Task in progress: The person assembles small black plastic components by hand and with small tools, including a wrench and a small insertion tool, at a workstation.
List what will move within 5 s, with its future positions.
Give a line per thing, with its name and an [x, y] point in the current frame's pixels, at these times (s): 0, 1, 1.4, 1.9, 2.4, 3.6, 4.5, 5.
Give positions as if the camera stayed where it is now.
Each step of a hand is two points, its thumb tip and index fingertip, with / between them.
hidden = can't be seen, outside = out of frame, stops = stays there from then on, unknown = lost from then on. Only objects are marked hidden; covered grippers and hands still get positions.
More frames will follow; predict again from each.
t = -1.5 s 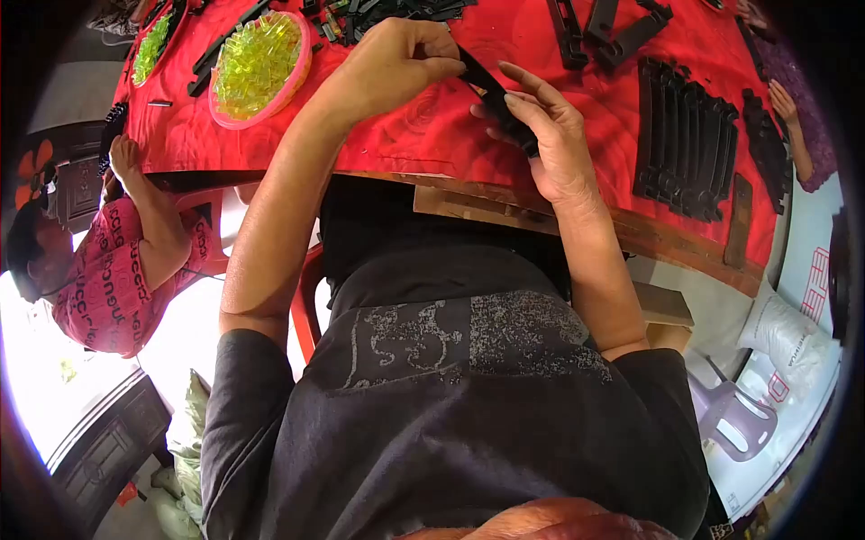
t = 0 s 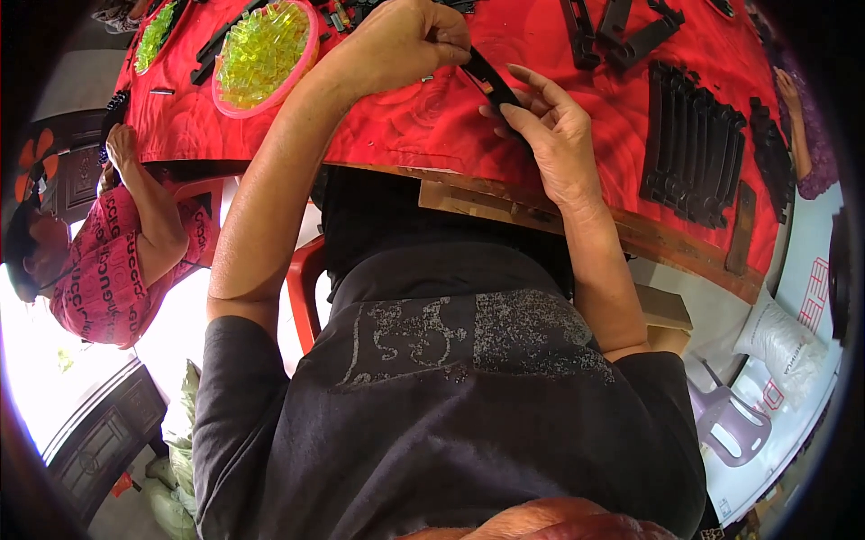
left hand: [462, 57]/[448, 54] [475, 56]/[469, 53] [467, 61]/[464, 56] [466, 69]/[466, 66] [463, 74]/[468, 70] [472, 80]/[466, 72] [468, 74]/[466, 73] [467, 72]/[472, 53]

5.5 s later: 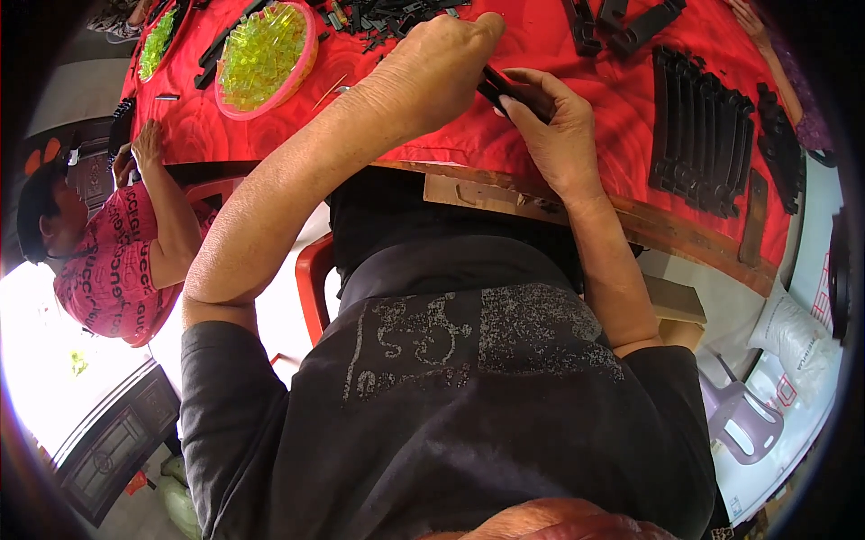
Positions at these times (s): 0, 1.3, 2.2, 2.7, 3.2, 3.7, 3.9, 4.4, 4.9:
long black plastic bracket: [487, 78] [503, 55] [528, 62] [532, 60] [537, 57] [529, 65] stops
left hand: [468, 61]/[477, 42] [521, 83]/[500, 75] [525, 80]/[512, 66] [529, 82]/[513, 60] [550, 110]/[540, 81] [546, 111]/[531, 85] [544, 113]/[534, 91] [541, 119]/[537, 109] [548, 108]/[535, 91]
right hand: [505, 100]/[504, 74] [523, 84]/[529, 66] [533, 86]/[530, 75] [533, 81]/[537, 77] [531, 84]/[551, 52] [516, 97]/[531, 58] [508, 99]/[534, 57] [515, 99]/[530, 57] [525, 90]/[521, 61]

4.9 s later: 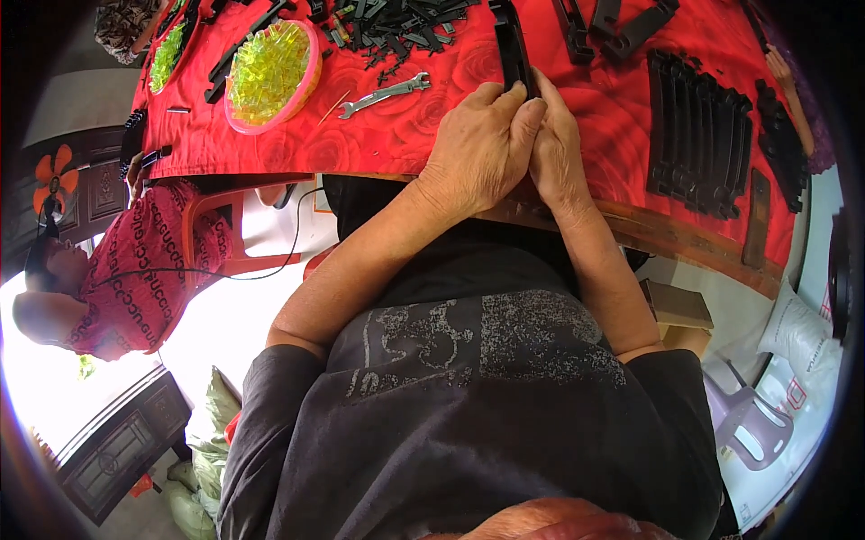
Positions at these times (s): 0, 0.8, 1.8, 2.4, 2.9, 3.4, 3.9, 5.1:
long black plastic bracket: [516, 74] [504, 69] [541, 108] [545, 103] [548, 102] [546, 104] [543, 108] [550, 116]
left hand: [542, 118]/[530, 102] [510, 125]/[500, 83] [522, 163]/[527, 124] [523, 165]/[535, 109] [528, 162]/[541, 102] [535, 164]/[543, 95] [534, 163]/[539, 93] [530, 177]/[539, 118]
right hand: [520, 102]/[516, 73] [549, 75]/[503, 75] [583, 78]/[531, 73] [588, 77]/[529, 67] [593, 78]/[532, 69] [591, 78]/[519, 73] [584, 79]/[514, 79] [596, 78]/[546, 70]

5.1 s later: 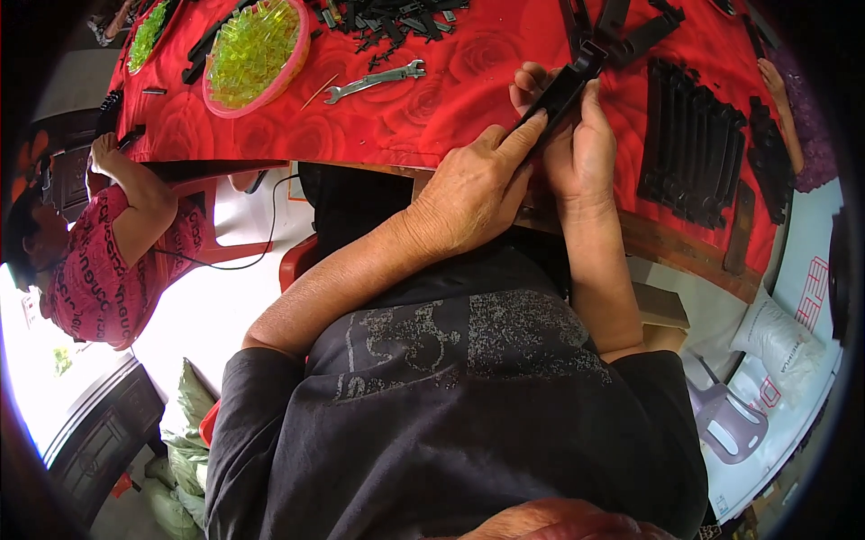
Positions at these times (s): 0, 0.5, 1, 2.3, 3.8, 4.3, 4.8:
long black plastic bracket: [549, 115] [548, 116] [546, 118] [542, 120] [515, 144] [514, 144] [527, 132]
left hand: [523, 175]/[538, 116] [522, 174]/[538, 121] [517, 178]/[535, 120] [526, 153]/[538, 106] [502, 147]/[515, 118] [503, 141]/[515, 117] [519, 148]/[507, 122]
right hand: [598, 81]/[548, 68] [606, 85]/[543, 67] [600, 83]/[539, 70] [595, 79]/[518, 68] [544, 80]/[505, 91] [548, 81]/[514, 87] [585, 77]/[518, 70]

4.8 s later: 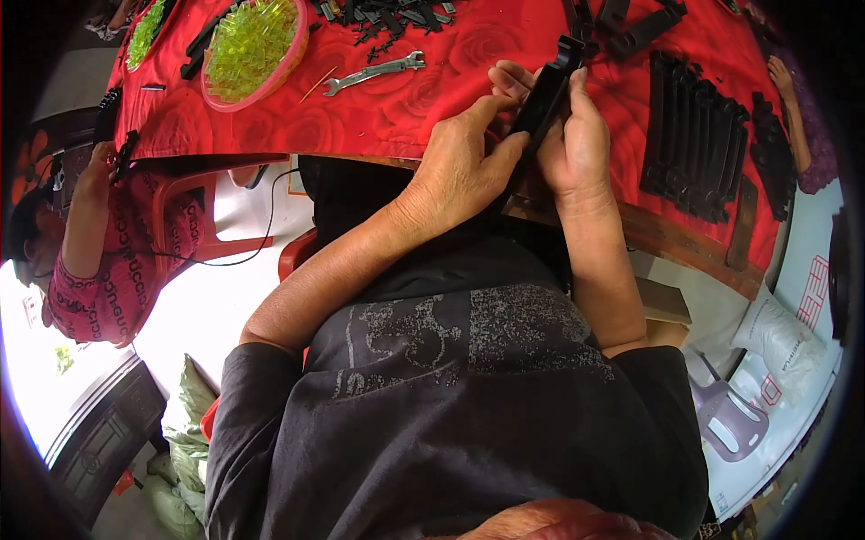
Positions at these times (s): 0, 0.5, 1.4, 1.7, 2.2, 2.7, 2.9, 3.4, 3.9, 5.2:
left hand: [520, 140]/[509, 114] [523, 134]/[525, 148] [529, 119]/[537, 152] [527, 106]/[530, 160] [527, 98]/[521, 168] [530, 103]/[535, 161] [537, 112]/[546, 161] [534, 122]/[557, 145] [536, 120]/[543, 157] [535, 140]/[522, 170]
right hand: [587, 70]/[520, 62] [589, 71]/[521, 64] [589, 72]/[522, 65] [587, 71]/[514, 63] [586, 73]/[509, 73] [598, 86]/[515, 103] [604, 93]/[521, 111] [598, 96]/[520, 116] [606, 83]/[520, 92] [616, 75]/[549, 73]

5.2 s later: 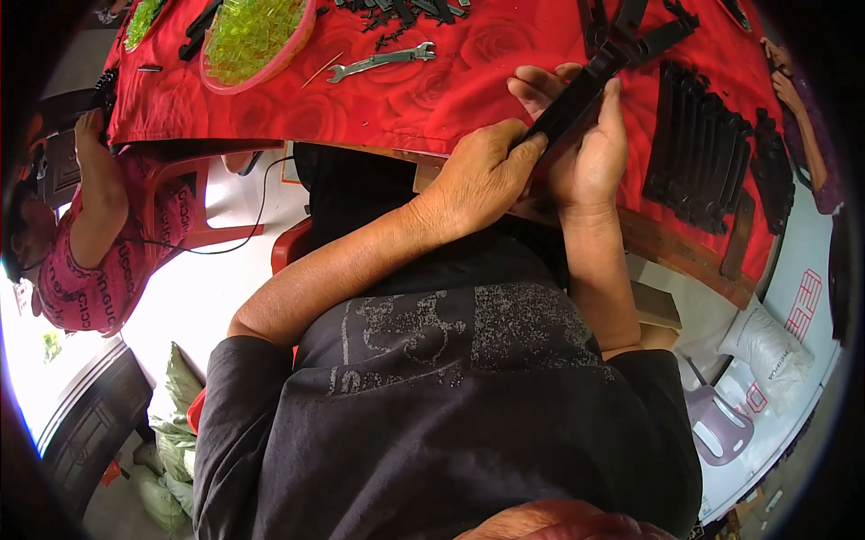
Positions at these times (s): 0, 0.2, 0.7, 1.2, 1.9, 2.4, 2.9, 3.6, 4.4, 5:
long black plastic bracket: [551, 128] [553, 129] [551, 131] [548, 131] [541, 131] [542, 133] [537, 134] stops
left hand: [542, 140]/[526, 169] [543, 141]/[528, 169] [541, 139]/[533, 178] [540, 133]/[534, 188] [537, 120]/[531, 177] [537, 121]/[540, 170] [533, 117]/[537, 171] [534, 124]/[543, 182] [532, 130]/[538, 167] [529, 128]/[527, 173]
right hand: [627, 81]/[561, 74] [629, 78]/[565, 82] [616, 76]/[551, 85] [611, 77]/[532, 88] [598, 77]/[522, 101] [598, 80]/[520, 104] [589, 78]/[516, 94] [592, 85]/[514, 90] [584, 78]/[515, 88] [587, 77]/[516, 86]

